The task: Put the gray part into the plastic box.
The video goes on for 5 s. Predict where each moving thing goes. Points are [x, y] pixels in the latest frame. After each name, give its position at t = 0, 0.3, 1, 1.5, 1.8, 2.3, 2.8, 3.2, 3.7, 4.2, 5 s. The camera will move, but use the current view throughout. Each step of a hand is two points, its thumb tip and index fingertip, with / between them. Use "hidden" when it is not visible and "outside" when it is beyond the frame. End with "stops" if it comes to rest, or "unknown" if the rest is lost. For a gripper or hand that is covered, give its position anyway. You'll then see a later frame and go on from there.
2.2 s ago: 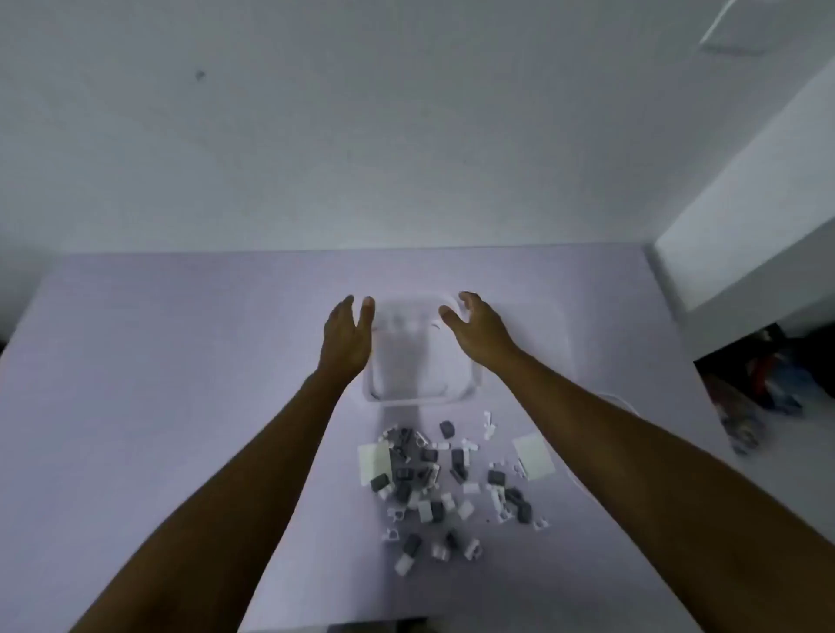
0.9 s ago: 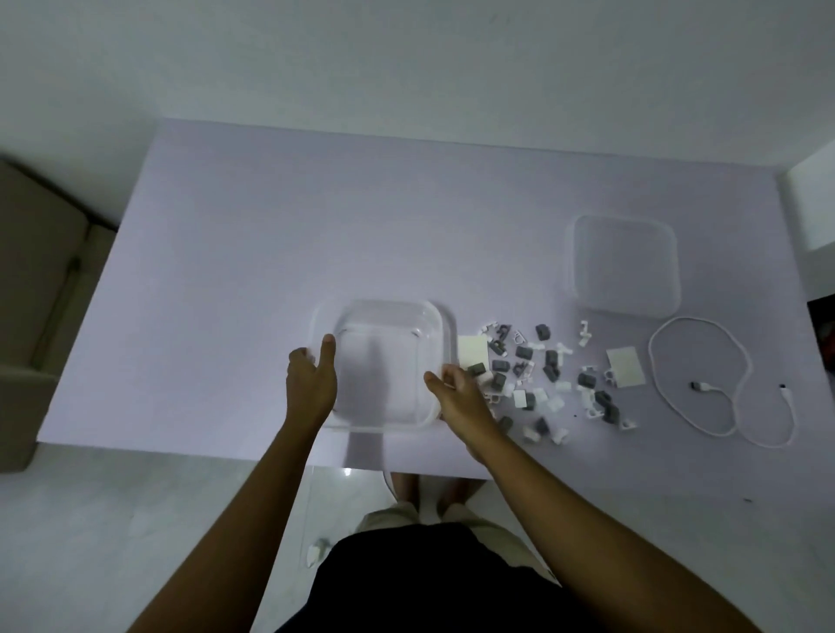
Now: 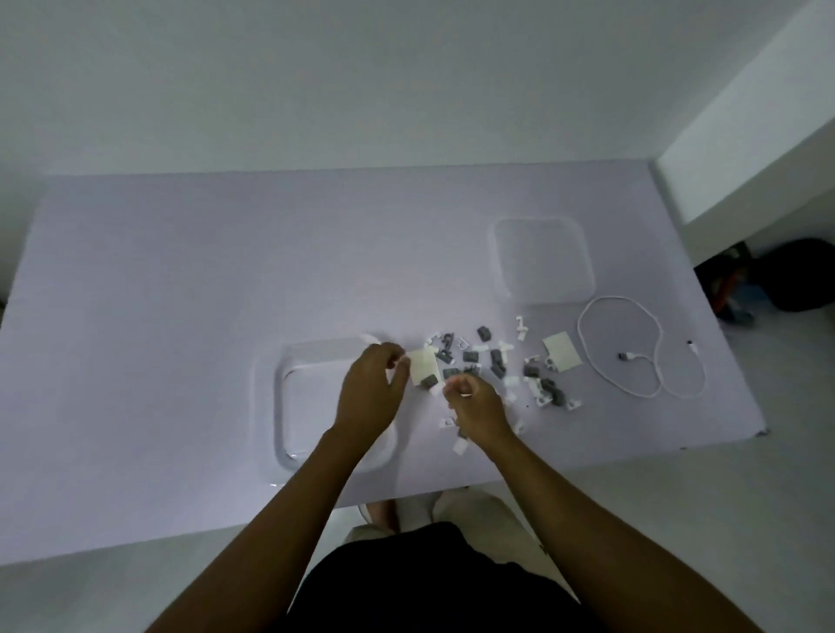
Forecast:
bunch of gray clips: hidden hidden [499, 359] [530, 351] [516, 328] [492, 331] [527, 342] [489, 342] [503, 353] [519, 365] [484, 367]
bunch of gray clips: hidden hidden [446, 365] [449, 356] [449, 350] [449, 346] [472, 342] [435, 337] [445, 340] [455, 342] [455, 363]
left hand: [405, 359]/[400, 350] [440, 367]/[447, 361] [439, 372]/[445, 374] [439, 350]/[449, 358] [458, 349]/[439, 358] [452, 345]/[457, 360] [469, 344]/[478, 345] [446, 329]/[443, 346] [458, 331]/[448, 335] [466, 344]/[452, 341] [461, 365]/[449, 375]
right hand: [446, 387]/[446, 384] [497, 378]/[499, 362] [499, 361]/[494, 352] [527, 343]/[512, 338] [498, 323]/[521, 340] [485, 332]/[496, 335] [522, 329]/[513, 333] [474, 350]/[484, 352] [503, 336]/[506, 343] [501, 340]/[507, 358] [475, 366]/[480, 372]

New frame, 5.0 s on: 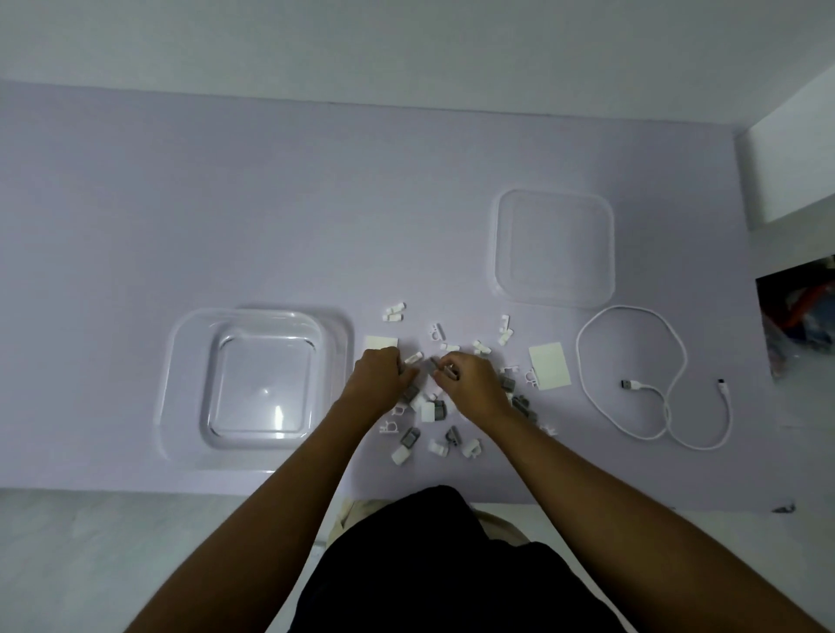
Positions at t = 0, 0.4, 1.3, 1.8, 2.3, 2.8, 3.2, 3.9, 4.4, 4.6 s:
bunch of gray clips: [445, 371] [481, 393] [463, 386] [327, 386] [287, 389] [242, 420] [235, 436] [246, 416] stops
bunch of gray clips: [412, 360] [409, 372] [368, 357] [290, 390] [226, 416] [199, 425] [199, 425] hidden hidden hidden
left hand: [416, 365]/[400, 374] [417, 364]/[394, 357] [381, 364]/[380, 377] [215, 400]/[216, 400] [223, 418]/[215, 405] [154, 384]/[184, 381] [168, 386]/[195, 377] [173, 386]/[203, 387] [274, 364]/[265, 340] [387, 394]/[389, 384]
right hand: [433, 368]/[440, 375] [474, 377]/[477, 383] [452, 363]/[454, 373] [311, 365]/[301, 379] [269, 371]/[254, 381] [223, 405]/[223, 421] [212, 423]/[205, 427] [236, 437]/[240, 391] [351, 398]/[340, 382] [440, 427]/[438, 411]

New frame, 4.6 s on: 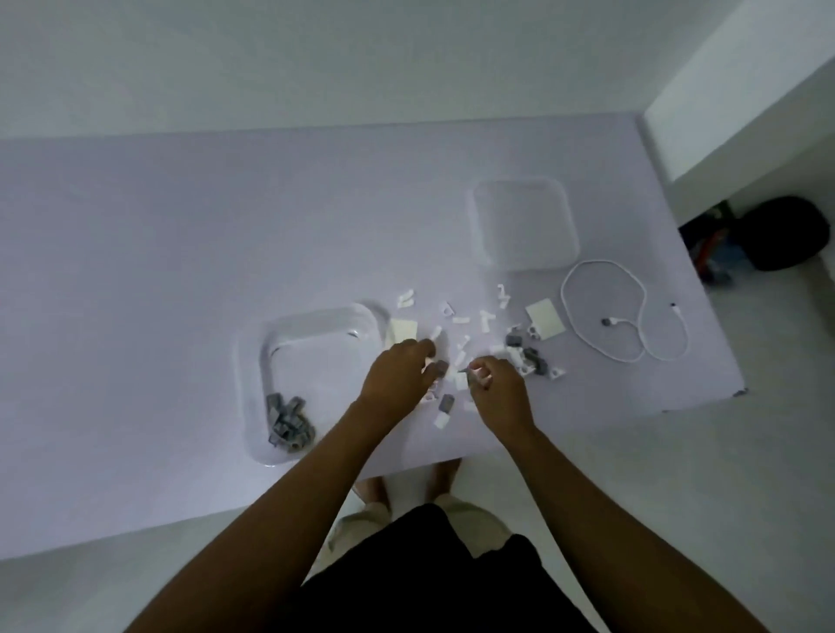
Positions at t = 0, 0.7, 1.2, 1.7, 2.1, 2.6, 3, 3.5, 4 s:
bunch of gray clips: hidden [514, 380] [484, 371] [544, 364] [586, 356] [554, 361] [600, 349] [585, 343] [556, 351]
left hand: [435, 357]/[431, 351] [457, 380]/[461, 376] [450, 360]/[445, 373] [451, 368]/[441, 362] [470, 338]/[470, 350] [501, 348]/[519, 348] [527, 306]/[520, 335] [522, 335]/[517, 333] [529, 338]/[518, 327]
right hand: [479, 383]/[473, 370] [512, 375]/[503, 371] [476, 382]/[466, 363] [525, 353]/[524, 350] [575, 338]/[574, 349] [542, 372]/[545, 356] [585, 338]/[578, 344] [555, 341]/[555, 353] [538, 353]/[541, 348]

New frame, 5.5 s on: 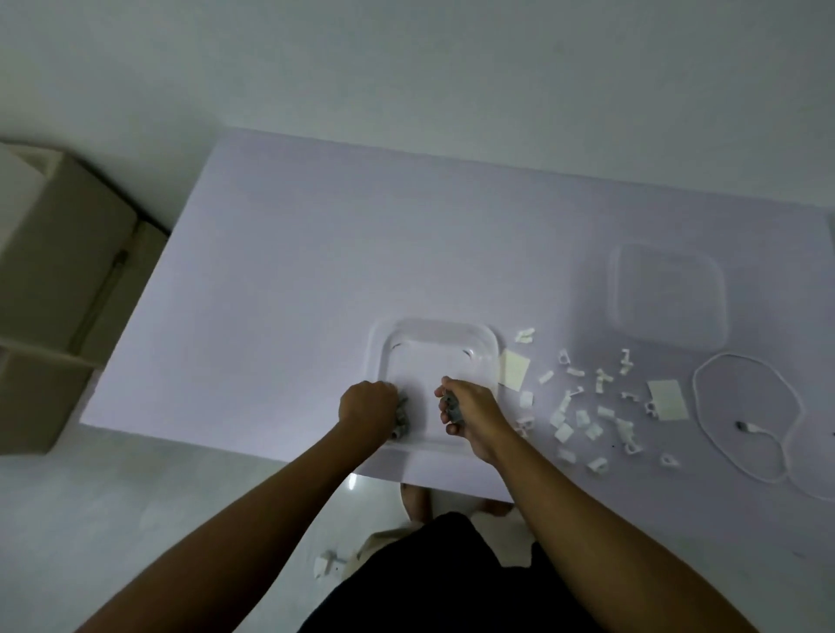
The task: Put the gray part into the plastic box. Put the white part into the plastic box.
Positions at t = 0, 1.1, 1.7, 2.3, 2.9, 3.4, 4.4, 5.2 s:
bunch of gray clips: [451, 407] [396, 411] [393, 410] [408, 412] stops
bunch of white clips: hidden hidden hidden hidden hidden [579, 451] [641, 423] [580, 416]
bunch of white clips: hidden hidden hidden hidden hidden [537, 423] hidden [537, 400]
left hand: [376, 408]/[380, 401] [356, 363]/[374, 375] [368, 361]/[380, 382] [423, 342]/[415, 336] [533, 433]/[539, 407] [543, 422]/[541, 423] [590, 440]/[557, 425] [546, 399]/[526, 407]
right hand: [444, 382]/[437, 398] [399, 390]/[386, 401] [394, 430]/[402, 379] [471, 396]/[468, 374] [569, 479]/[587, 448] [571, 454]/[574, 440] [618, 418]/[631, 434] [577, 422]/[577, 410]

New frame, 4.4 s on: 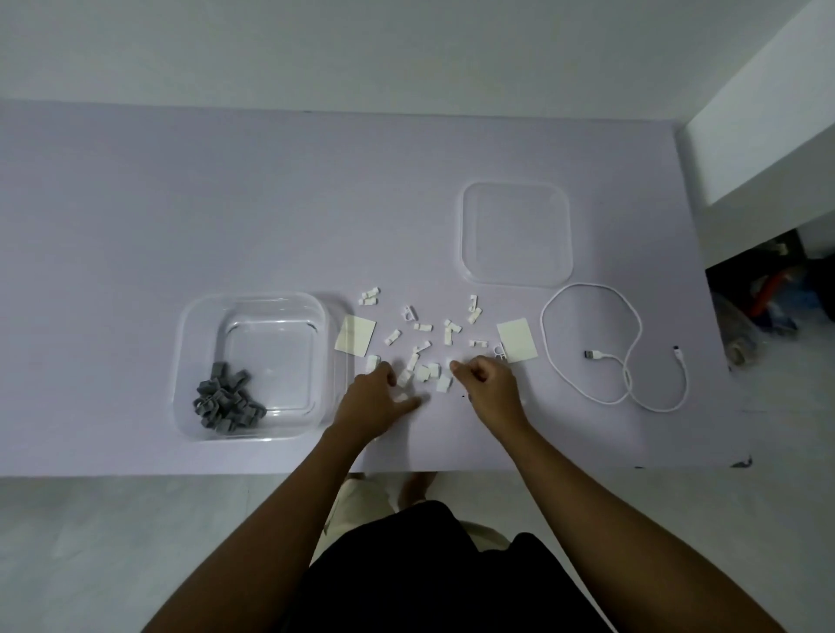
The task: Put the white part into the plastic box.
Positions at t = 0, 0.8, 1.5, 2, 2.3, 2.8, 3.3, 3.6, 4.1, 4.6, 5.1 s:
bunch of white clips: [472, 369] [424, 372] [457, 378] [463, 383] [466, 383] [453, 333] [406, 297] [422, 298] [465, 379] [445, 379] [415, 384]
bunch of white clips: hidden [373, 363] hidden hidden hidden [387, 339] [389, 362] [394, 369] [403, 382] [396, 380] [317, 369]
left hand: [423, 395]/[396, 385] [379, 361]/[366, 372] [381, 365]/[372, 351] [380, 359]/[373, 356] [385, 348]/[375, 350] [390, 338]/[378, 335] [397, 357]/[386, 366] [396, 369]/[399, 377] [412, 382]/[393, 402] [387, 394]/[395, 387] [324, 347]/[319, 374]
right hand: [450, 368]/[463, 382] [420, 378]/[423, 366] [443, 368]/[440, 364] [458, 365]/[447, 363] [456, 351]/[454, 368] [430, 326]/[442, 339] [404, 311]/[408, 305] [420, 302]/[414, 304] [447, 378]/[451, 371] [436, 377]/[441, 381] [402, 388]/[419, 387]

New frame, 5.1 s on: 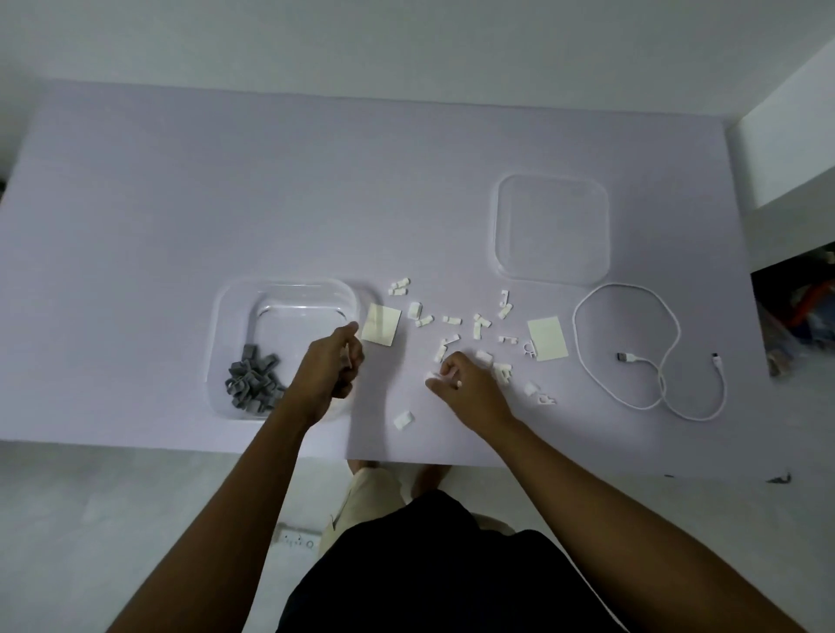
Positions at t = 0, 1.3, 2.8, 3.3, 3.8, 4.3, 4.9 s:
bunch of white clips: [442, 377] [292, 375] [326, 374] stops
bunch of white clips: hidden hidden [422, 416] [543, 398] [508, 372] [578, 387] [543, 399]
left hand: [356, 335]/[351, 361] [229, 321]/[219, 315] [408, 331]/[408, 328] [424, 317]/[417, 304] [448, 314]/[447, 316] [497, 355]/[484, 345] [502, 357]/[484, 354]
right hand: [429, 380]/[446, 380] [284, 380]/[299, 370] [418, 418]/[418, 408] [546, 384]/[535, 385] [497, 378]/[509, 369] [578, 373]/[572, 375] [526, 404]/[543, 396]

